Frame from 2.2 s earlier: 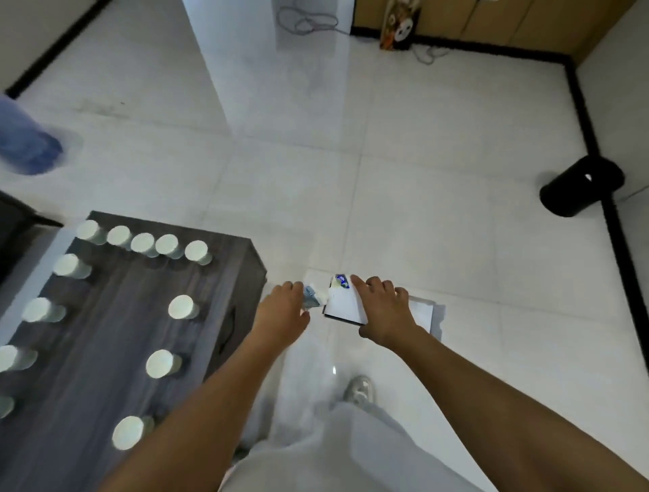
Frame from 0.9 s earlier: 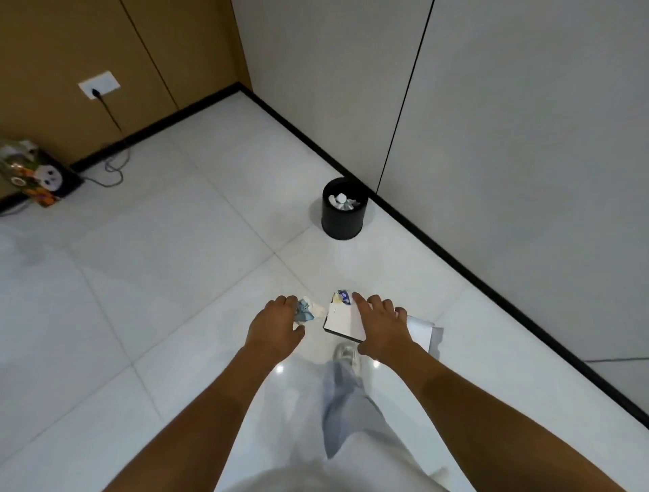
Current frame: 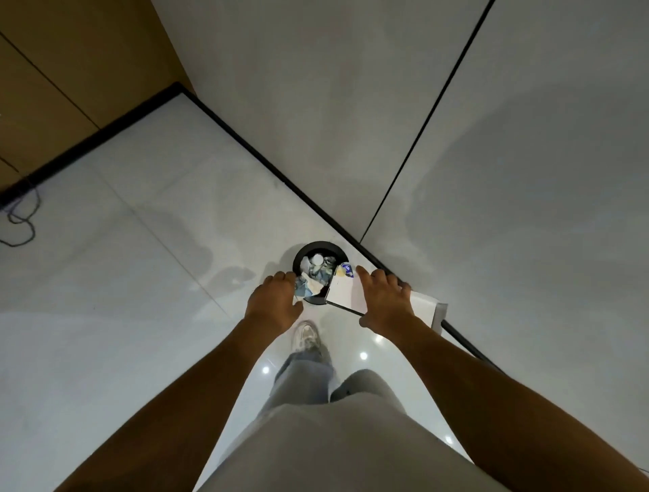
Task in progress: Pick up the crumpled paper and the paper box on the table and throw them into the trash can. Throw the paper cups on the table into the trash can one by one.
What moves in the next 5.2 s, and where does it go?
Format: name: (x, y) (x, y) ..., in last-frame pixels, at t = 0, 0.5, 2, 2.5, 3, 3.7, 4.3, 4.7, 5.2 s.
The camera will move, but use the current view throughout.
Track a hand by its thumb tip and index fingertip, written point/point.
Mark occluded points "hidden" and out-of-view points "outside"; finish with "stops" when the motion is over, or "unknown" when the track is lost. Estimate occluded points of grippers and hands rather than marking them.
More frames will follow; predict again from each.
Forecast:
crumpled paper: (306, 287) (316, 250) hidden hidden hidden hidden hidden hidden hidden
white paper box: (383, 297) (377, 259) (328, 276) (323, 267) stops
left hand: (301, 297)/(293, 274) (313, 257)/(305, 245) (286, 274)/(281, 269) (286, 270)/(280, 266) (267, 304)/(255, 301) outside outside outside unknown
right hand: (361, 319)/(361, 264) (358, 273)/(360, 236) (309, 274)/(318, 258) (314, 263)/(317, 248) (282, 284)/(273, 269) outside outside outside unknown

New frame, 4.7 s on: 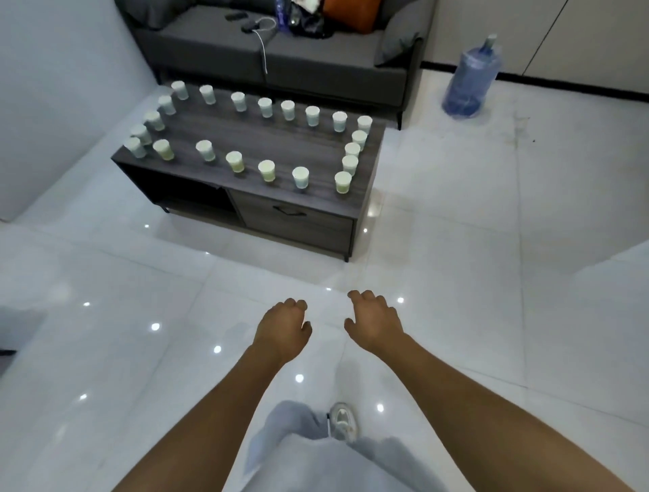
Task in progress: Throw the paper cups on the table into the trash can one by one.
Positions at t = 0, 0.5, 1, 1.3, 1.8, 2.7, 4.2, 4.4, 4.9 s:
paper cup: (301, 178) (301, 178) (301, 178) (301, 178) (301, 178) (310, 169) (380, 286) (375, 373) outside
paper cup: (343, 182) (343, 182) (343, 182) (343, 182) (343, 182) (338, 173) (366, 328) (355, 429) outside
left hand: (307, 316)/(303, 303) (293, 204)/(291, 197) (302, 156)/(300, 154) (310, 143)/(307, 144) (312, 157)/(309, 156) (312, 170)/(316, 162) (373, 283)/(395, 296) (369, 372)/(395, 392) outside
right hand: (349, 316)/(352, 293) (331, 210)/(334, 198) (336, 164)/(341, 157) (346, 149)/(349, 143) (342, 163)/(344, 155) (335, 176)/(336, 166) (357, 324)/(382, 332) (342, 424)/(372, 440) outside

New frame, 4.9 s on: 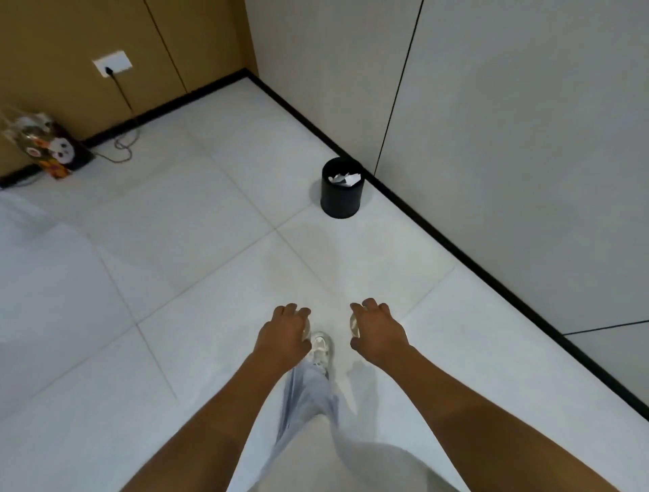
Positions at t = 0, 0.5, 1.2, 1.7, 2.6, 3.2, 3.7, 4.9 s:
paper cup: (303, 328) (339, 190) (358, 109) (342, 104) (334, 165) (334, 165) (332, 131) hidden
paper cup: (356, 324) (376, 193) (384, 105) (360, 104) (341, 160) (340, 160) (336, 126) hidden
left hand: (308, 336)/(307, 304) (343, 192)/(344, 174) (364, 108)/(357, 100) (347, 104)/(337, 99) (340, 166)/(328, 162) (343, 168)/(330, 164) (335, 139)/(327, 142) (353, 234)/(340, 251)
right hand: (357, 335)/(355, 308) (376, 198)/(376, 180) (385, 107)/(381, 94) (358, 106)/(356, 96) (340, 163)/(334, 155) (343, 166)/(336, 158) (346, 131)/(340, 129) (341, 217)/(322, 228)

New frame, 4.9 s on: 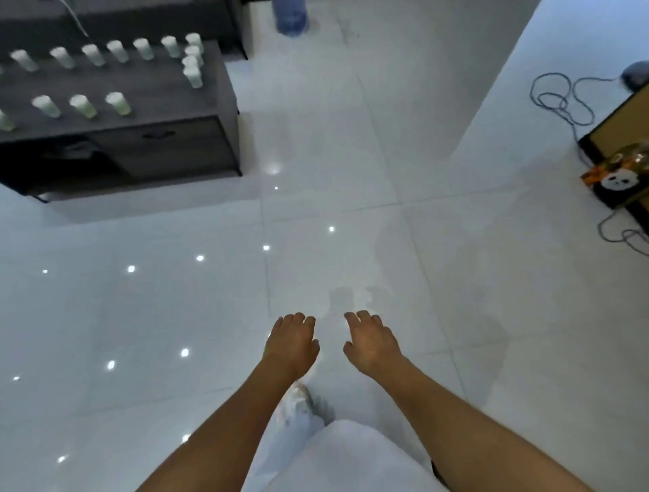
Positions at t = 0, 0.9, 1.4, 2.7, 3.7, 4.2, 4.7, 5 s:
paper cup: (83, 105) (83, 105) (83, 105) (83, 105) (79, 106) (65, 69) (106, 59) (139, 78)
paper cup: (119, 102) (119, 102) (119, 102) (119, 102) (111, 104) (95, 70) (123, 69) (155, 96)
left hand: (318, 334)/(313, 316) (158, 155)/(155, 155) (100, 110)/(99, 111) (33, 67)/(37, 70) (78, 109)/(84, 99) (62, 69)/(74, 62) (100, 59)/(117, 50) (133, 78)/(152, 70)
right hand: (348, 339)/(348, 313) (191, 145)/(186, 135) (132, 104)/(130, 98) (65, 60)/(73, 59) (103, 104)/(110, 96) (83, 67)/(97, 60) (111, 63)/(131, 56) (142, 88)/(166, 83)

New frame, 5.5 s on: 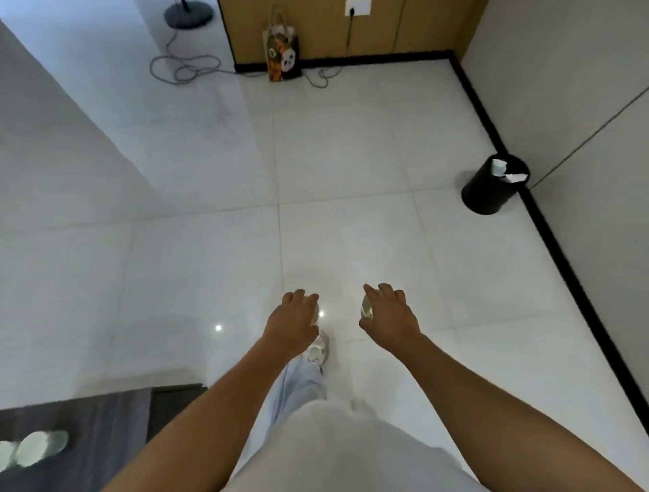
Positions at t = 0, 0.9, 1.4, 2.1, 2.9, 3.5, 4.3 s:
paper cup: (312, 312) (461, 160) (551, 112) (579, 66) (563, 101) (519, 143) (508, 157)
paper cup: (368, 306) (508, 196) (598, 142) (613, 85) (584, 113) (538, 151) (524, 155)
left hand: (316, 320)/(315, 291) (456, 172)/(466, 154) (545, 124)/(549, 110) (576, 76)/(573, 68) (565, 109)/(550, 100) (521, 149)/(511, 140) (508, 164)/(498, 156)
right hand: (361, 316)/(366, 282) (500, 200)/(516, 184) (590, 145)/(602, 134) (608, 88)/(612, 81) (584, 115)/(579, 109) (537, 153)/(534, 146) (523, 158)/(520, 151)

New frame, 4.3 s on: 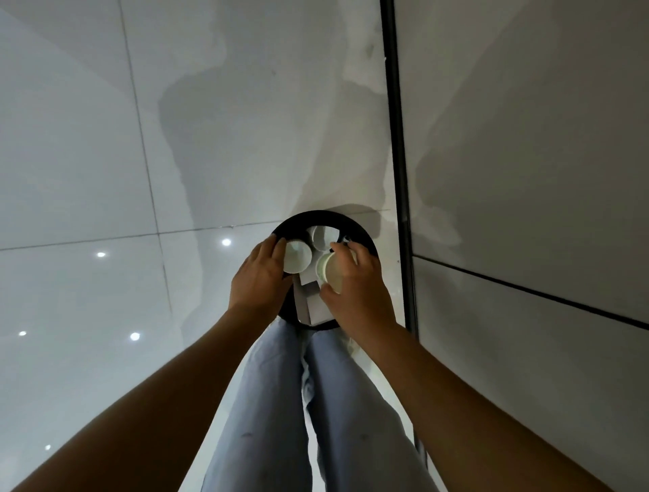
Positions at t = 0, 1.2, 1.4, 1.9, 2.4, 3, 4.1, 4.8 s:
paper cup: (331, 269) (289, 259) (276, 266) hidden hidden hidden hidden hidden
left hand: (295, 274)/(282, 235) (243, 277)/(233, 250) (225, 298)/(219, 260) unknown
right hand: (324, 280)/(333, 240) (290, 274)/(307, 237) (298, 295)/(312, 244) unknown

